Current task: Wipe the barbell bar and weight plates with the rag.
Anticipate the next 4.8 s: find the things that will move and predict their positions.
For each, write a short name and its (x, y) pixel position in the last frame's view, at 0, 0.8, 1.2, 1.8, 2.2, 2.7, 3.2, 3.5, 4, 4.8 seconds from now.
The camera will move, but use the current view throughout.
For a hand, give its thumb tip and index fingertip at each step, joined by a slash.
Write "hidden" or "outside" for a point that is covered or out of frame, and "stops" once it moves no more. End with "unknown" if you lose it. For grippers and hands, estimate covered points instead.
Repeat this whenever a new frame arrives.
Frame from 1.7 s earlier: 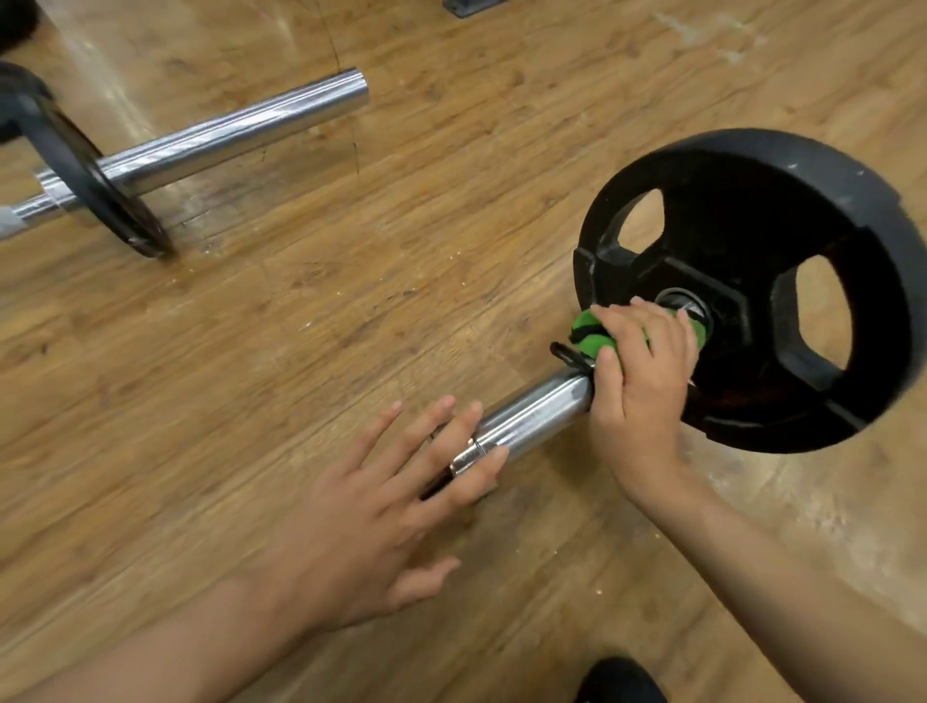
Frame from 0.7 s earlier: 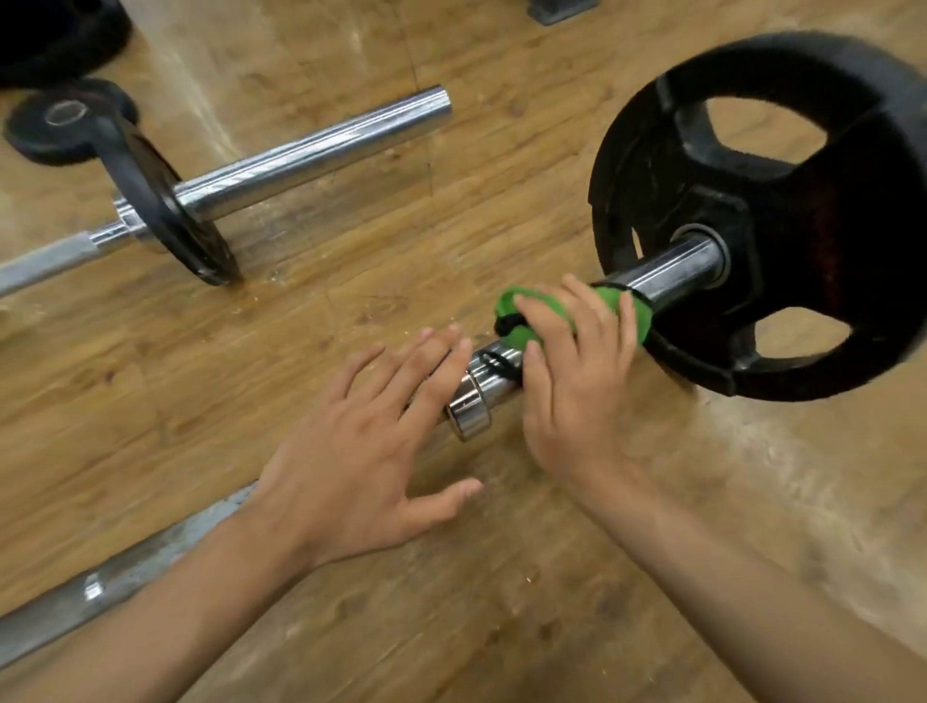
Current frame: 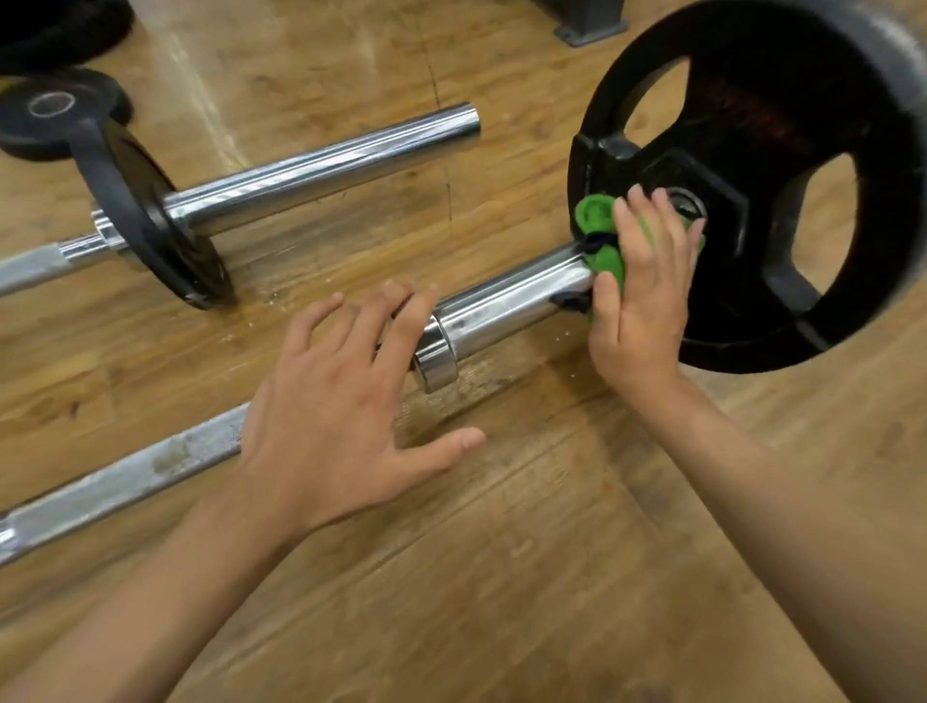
green rag with black trim: (623, 236) (494, 254) (495, 278) (638, 331) (644, 411) (744, 500) outside outside outside (893, 269)
barbell with large black plate: (514, 297) (487, 262) (492, 290) (545, 380) (587, 417) (679, 403) (679, 403) (679, 403) (745, 372) (723, 364)
left hand: (477, 412)/(418, 292) (448, 343)/(389, 242) (472, 399)/(409, 274) (542, 618)/(480, 402) outside/(521, 480) outside/(556, 449) (835, 579)/(753, 267) outside outside outside
right hand: (604, 254)/(614, 198) (461, 285)/(457, 233) (453, 301)/(432, 255) (611, 354)/(590, 309) (576, 424)/(588, 383) (691, 471)/(710, 432) unknown

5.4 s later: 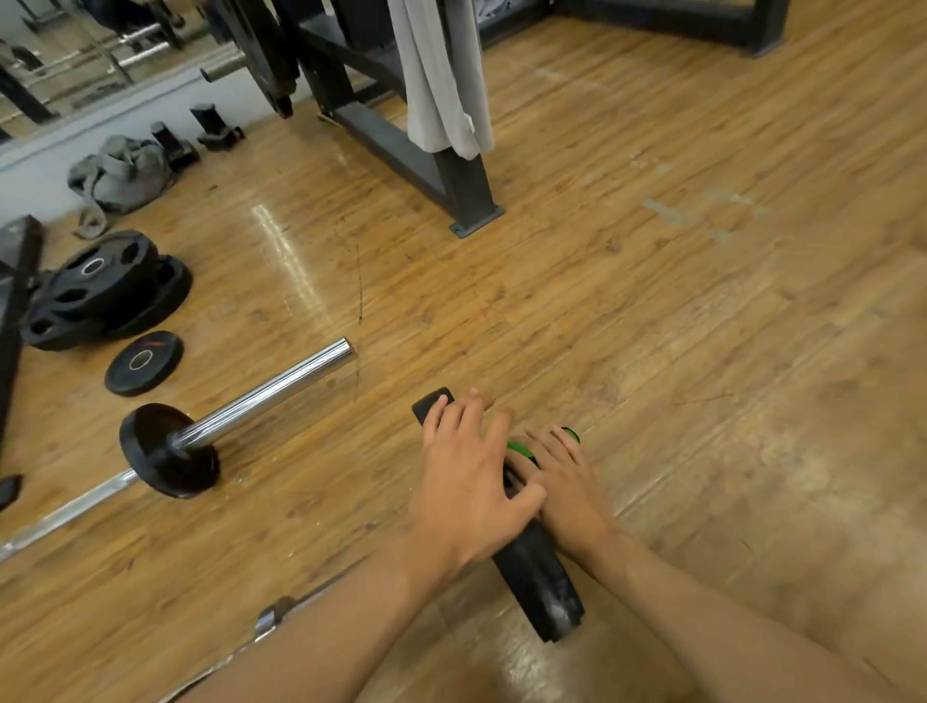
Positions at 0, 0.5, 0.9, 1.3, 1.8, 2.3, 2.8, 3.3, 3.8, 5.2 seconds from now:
green rag with black trim: (536, 449) (537, 452) (544, 460) (563, 485) (551, 480) (561, 507) (596, 532) (611, 552) (627, 573) (532, 459)
barbell with large black plate: (485, 510) (485, 515) (493, 530) (506, 549) (504, 551) (509, 577) (515, 605) (526, 630) (543, 651) (479, 521)
left hand: (536, 473)/(510, 425) (540, 472)/(517, 412) (543, 478)/(516, 415) (585, 539)/(551, 448) (563, 485)/(527, 419) (567, 564)/(551, 494) (620, 634)/(591, 533) (642, 665)/(580, 538) (630, 626)/(575, 517) (552, 501)/(506, 436)
right hand: (512, 482)/(501, 447) (511, 475)/(503, 456) (525, 494)/(514, 469) (544, 530)/(526, 485) (545, 522)/(535, 497) (551, 530)/(547, 517) (570, 561)/(560, 527) (565, 550)/(582, 564) (596, 594)/(604, 597) (525, 481)/(520, 453)

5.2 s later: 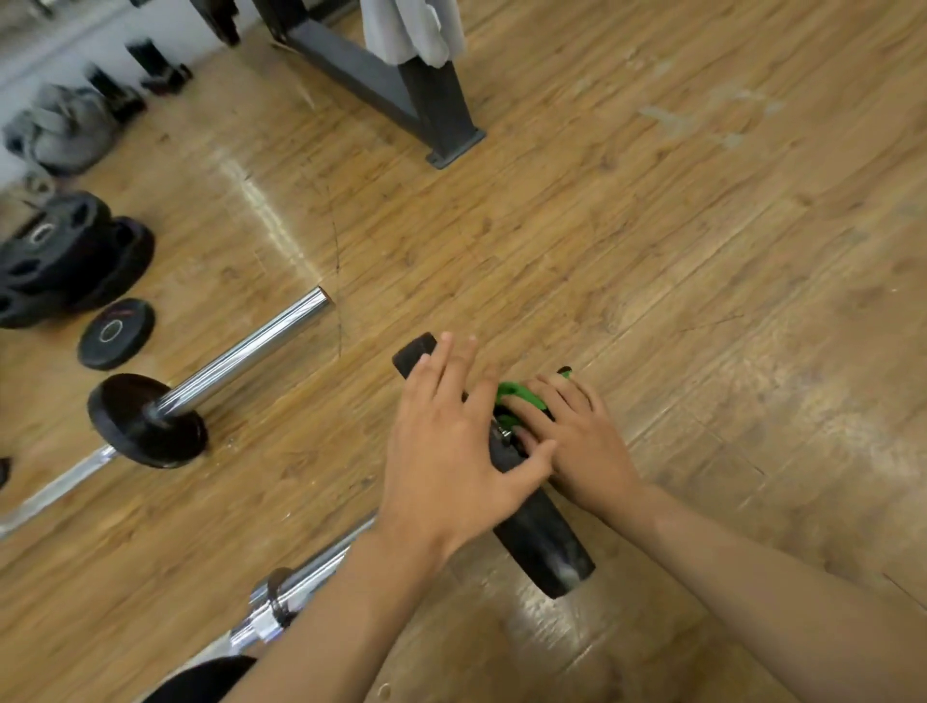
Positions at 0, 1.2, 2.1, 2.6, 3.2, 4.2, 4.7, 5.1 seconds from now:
green rag with black trim: (529, 399) (564, 360) outside outside (20, 125) (127, 260) (215, 284) (256, 282)
barbell with large black plate: (478, 467) (427, 496) (249, 651) stops
left hand: (551, 440)/(496, 374) (491, 411)/(449, 343) unknown
right hand: (521, 422)/(515, 393) (535, 349)/(573, 354) unknown

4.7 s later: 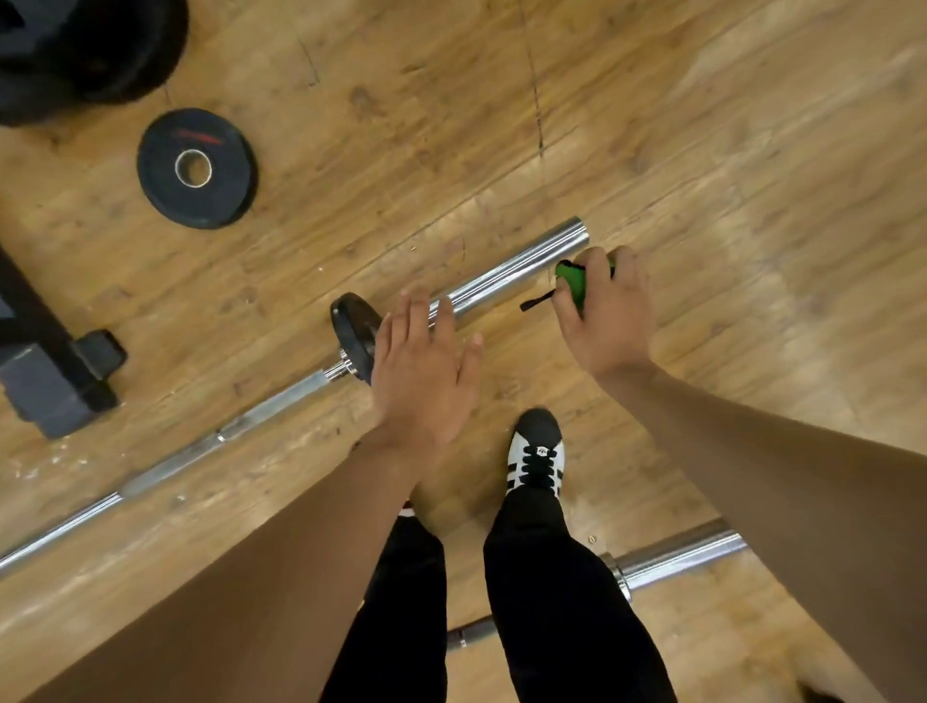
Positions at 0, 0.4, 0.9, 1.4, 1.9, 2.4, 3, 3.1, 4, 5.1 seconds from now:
green rag with black trim: (575, 284) (569, 250) (544, 247) (533, 244) (552, 218) (507, 235) (508, 208) (520, 204) (450, 235) (448, 211)
barbell with small black plate: (374, 351) (374, 351) (385, 340) (401, 335) (385, 329) (360, 311) (373, 300) (372, 303) (350, 299) (360, 272)
left hand: (475, 332)/(443, 296) (484, 322)/(466, 282) (456, 347)/(459, 292) (416, 356)/(396, 312) (405, 338)/(387, 307) (403, 349)/(390, 301) (399, 338)/(390, 289) (398, 337)/(390, 288) (378, 313)/(370, 274) (366, 286)/(355, 252)
right hand: (567, 282)/(586, 278) (562, 249)/(578, 242) (521, 255)/(526, 235) (522, 253)/(525, 223) (551, 225)/(551, 206) (466, 236)/(466, 212) (510, 222)/(502, 200) (523, 222)/(522, 204) (420, 242)/(420, 230) (457, 230)/(435, 207)

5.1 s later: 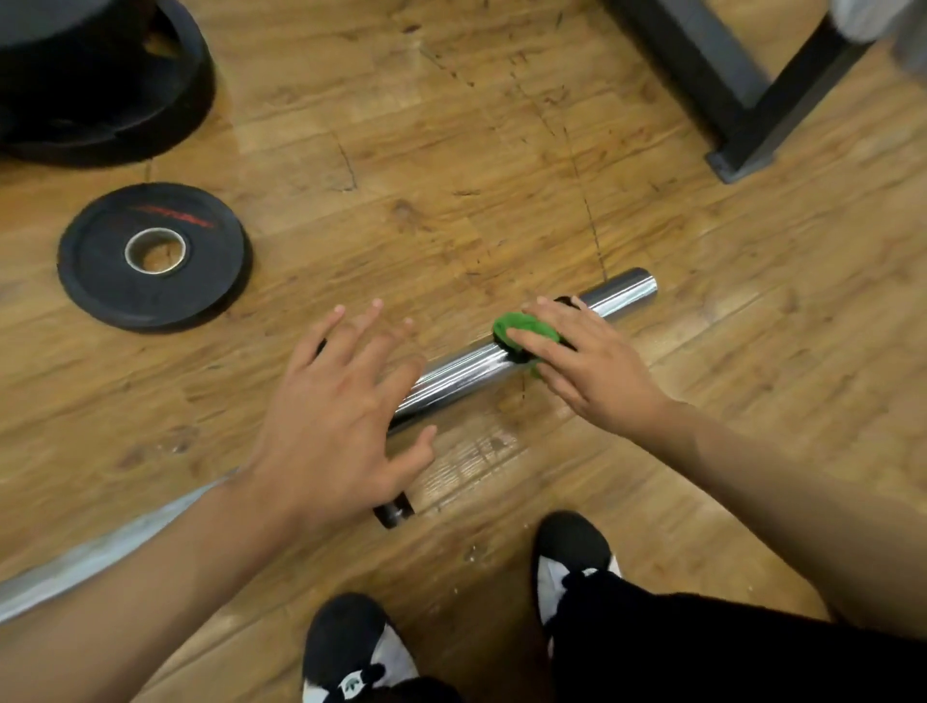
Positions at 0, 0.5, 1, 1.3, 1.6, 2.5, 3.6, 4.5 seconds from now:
green rag with black trim: (533, 332) (513, 291) (501, 265) (538, 225) (489, 228) (435, 260) (458, 288) (583, 280)
barbell with small black plate: (391, 409) (361, 376) (351, 327) (329, 303) (321, 299) (336, 300) (353, 335) (374, 391)
left hand: (429, 427)/(404, 374) (404, 373)/(371, 330) (383, 332)/(344, 310) (377, 282)/(348, 252) (368, 280)/(334, 256) (379, 290)/(338, 274) (393, 329)/(349, 303) (456, 455)/(415, 389)
right hand: (542, 358)/(516, 326) (502, 301)/(490, 281) (475, 274)/(465, 252) (508, 211)/(506, 217) (475, 239)/(467, 218) (414, 283)/(396, 260) (431, 287)/(428, 273) (582, 273)/(583, 272)

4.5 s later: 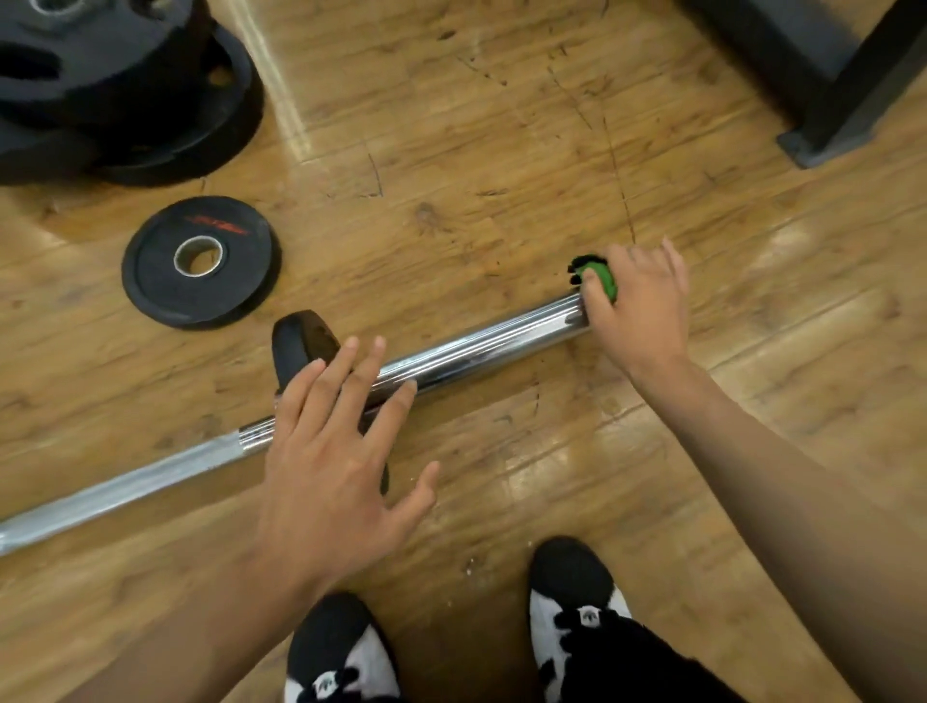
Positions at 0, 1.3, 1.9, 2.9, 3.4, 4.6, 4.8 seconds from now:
green rag with black trim: (600, 278) (589, 414) (667, 361) (608, 347) (584, 314) (578, 209) (443, 272)
barbell with small black plate: (362, 388) (394, 517) (391, 490) (373, 448) (366, 405) (324, 313) (324, 313)
left hand: (430, 458)/(398, 388) (455, 547)/(427, 475) (436, 491)/(417, 432) (389, 406)/(376, 360) (389, 370)/(360, 323) (355, 279)/(308, 231) (360, 287)/(307, 238)
right hand: (596, 270)/(602, 270) (581, 424)/(574, 396) (671, 363)/(656, 346) (566, 358)/(571, 320) (547, 330)/(547, 292) (560, 204)/(566, 188) (400, 277)/(401, 251)

